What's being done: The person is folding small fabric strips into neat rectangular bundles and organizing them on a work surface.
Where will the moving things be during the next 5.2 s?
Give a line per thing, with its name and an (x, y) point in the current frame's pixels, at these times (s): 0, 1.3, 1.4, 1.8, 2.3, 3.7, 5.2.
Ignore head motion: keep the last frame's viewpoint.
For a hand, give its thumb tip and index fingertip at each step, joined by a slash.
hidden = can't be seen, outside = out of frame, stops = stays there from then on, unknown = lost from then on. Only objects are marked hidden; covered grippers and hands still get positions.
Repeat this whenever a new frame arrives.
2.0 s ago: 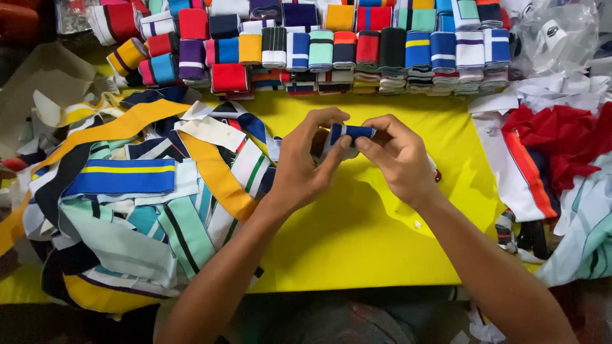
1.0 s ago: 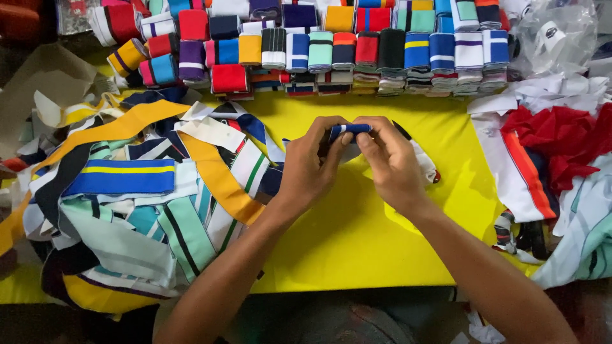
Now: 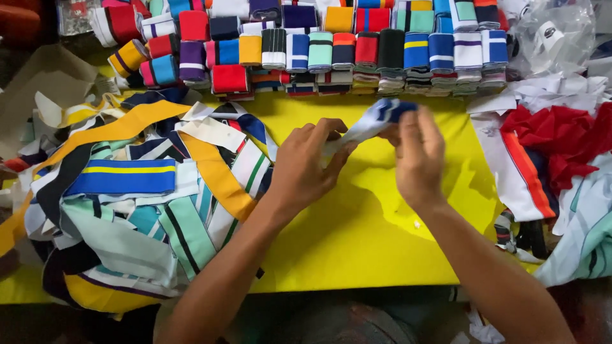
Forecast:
blue fabric strip with white stripe and white end: (384, 115) (354, 139) (354, 139) (352, 137) stops
left hand: (351, 149)/(345, 130) (345, 144)/(348, 125) (346, 143)/(349, 124) (343, 143)/(348, 123) (331, 141)/(343, 127) (342, 138)/(343, 122) (342, 145)/(346, 129)
right hand: (410, 115)/(394, 109) (368, 144)/(360, 131) (368, 142)/(361, 130) (368, 141)/(362, 125) (370, 145)/(363, 134) (368, 132)/(358, 136) (359, 149)/(358, 135)

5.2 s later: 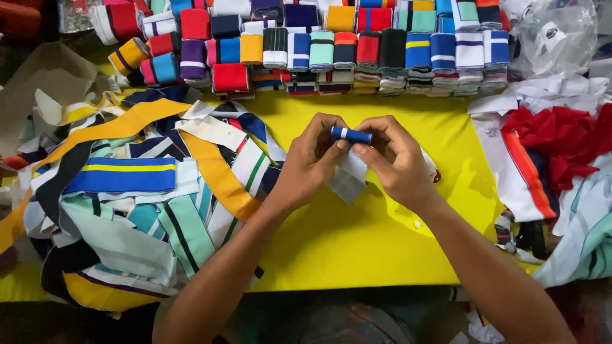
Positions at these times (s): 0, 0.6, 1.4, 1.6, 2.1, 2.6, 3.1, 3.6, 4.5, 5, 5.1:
left hand: (344, 144)/(348, 127) (336, 133)/(349, 125) (348, 139)/(347, 121) (348, 142)/(347, 122) (352, 145)/(353, 127) (339, 141)/(353, 126) (349, 146)/(353, 121) (346, 142)/(347, 124) (330, 148)/(346, 134) (349, 146)/(348, 130) (347, 144)/(350, 124)
right hand: (361, 147)/(359, 133) (381, 143)/(367, 133) (363, 136)/(349, 119) (366, 137)/(355, 132) (375, 140)/(370, 131) (372, 146)/(368, 134) (365, 142)/(364, 122) (362, 145)/(359, 133) (371, 149)/(364, 136) (365, 142)/(357, 123) (364, 142)/(359, 130)

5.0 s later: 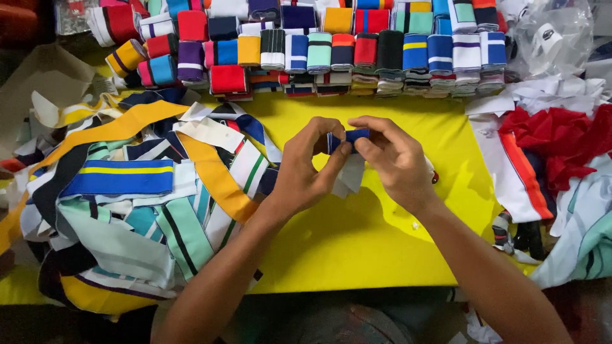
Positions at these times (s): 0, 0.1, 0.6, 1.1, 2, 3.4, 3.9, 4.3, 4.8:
left hand: (346, 147)/(345, 131) (344, 145)/(347, 125) (347, 146)/(345, 130) (346, 148)/(343, 127) (341, 145)/(345, 126) (346, 147)/(348, 130) (339, 142)/(345, 121) (325, 130)/(335, 114) (347, 139)/(347, 114)
right hand: (363, 143)/(354, 124) (361, 144)/(356, 131) (362, 144)/(358, 134) (364, 147)/(360, 133) (364, 144)/(359, 120) (367, 139)/(364, 129) (361, 144)/(361, 130) (371, 141)/(369, 126) (360, 143)/(359, 123)

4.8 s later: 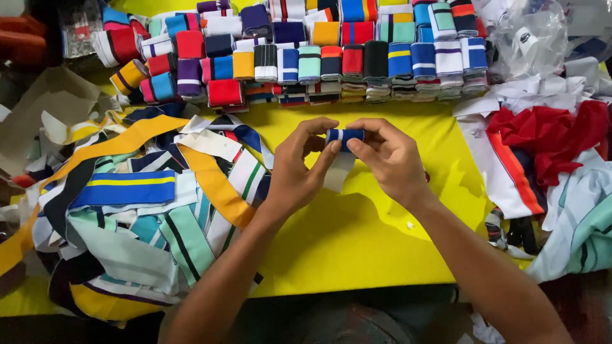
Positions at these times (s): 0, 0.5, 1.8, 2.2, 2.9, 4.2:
left hand: (338, 143)/(337, 120) (338, 144)/(339, 131) (316, 139)/(336, 128) (337, 149)/(339, 127) (341, 149)/(336, 136) (318, 145)/(334, 132)
right hand: (351, 146)/(350, 127) (351, 143)/(350, 139) (362, 148)/(353, 136) (354, 148)/(351, 132) (352, 147)/(345, 140) (361, 148)/(356, 139)

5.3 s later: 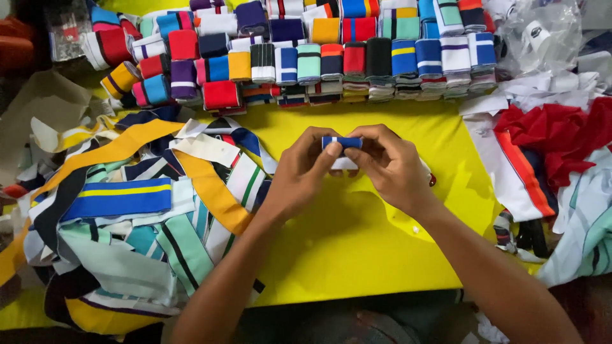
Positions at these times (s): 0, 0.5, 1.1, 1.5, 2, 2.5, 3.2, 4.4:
blue fabric strip with white stripe and white end: (343, 149) (342, 145) (343, 145) (351, 147) (421, 117) (440, 10) (426, 16) (435, 26)
left hand: (337, 148)/(343, 139) (338, 150)/(337, 132) (342, 155)/(342, 142) (345, 157)/(345, 148) (378, 182)/(379, 164) (438, 75)/(435, 48) (438, 60)/(427, 22) (430, 53)/(431, 35)
right hand: (350, 152)/(351, 140) (355, 153)/(351, 133) (355, 149)/(359, 126) (355, 144)/(364, 117) (434, 112)/(433, 89) (469, 2)/(457, 6) (429, 13)/(423, 2) (437, 22)/(434, 14)

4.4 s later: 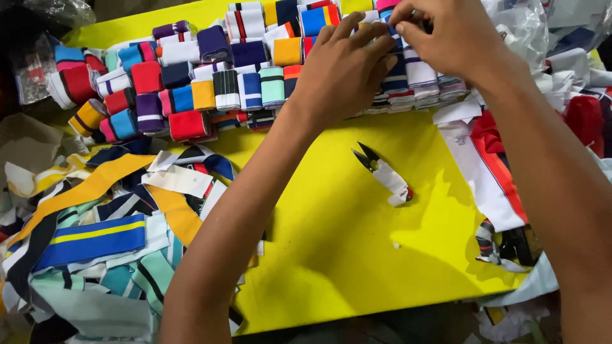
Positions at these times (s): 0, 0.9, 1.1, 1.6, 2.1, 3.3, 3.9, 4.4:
blue fabric strip with white stripe and white end: (394, 32) (371, 34) stops
narrow blue and white fabric strip: (219, 165) (219, 165) (219, 165) (254, 175) (264, 197) (308, 209) (287, 193) (301, 206)
left hand: (393, 60)/(394, 40) (275, 175)/(273, 175) (261, 187)/(267, 177) (286, 207)/(291, 175) (245, 130)/(271, 132) (326, 173)/(330, 187) (277, 136)/(299, 134) (303, 160)/(318, 134)
right hand: (400, 25)/(396, 17) (290, 191)/(290, 176) (284, 191)/(284, 180) (326, 192)/(333, 201) (347, 203)/(364, 212) (351, 181)/(351, 169) (332, 178)/(321, 177) (315, 165)/(322, 156)

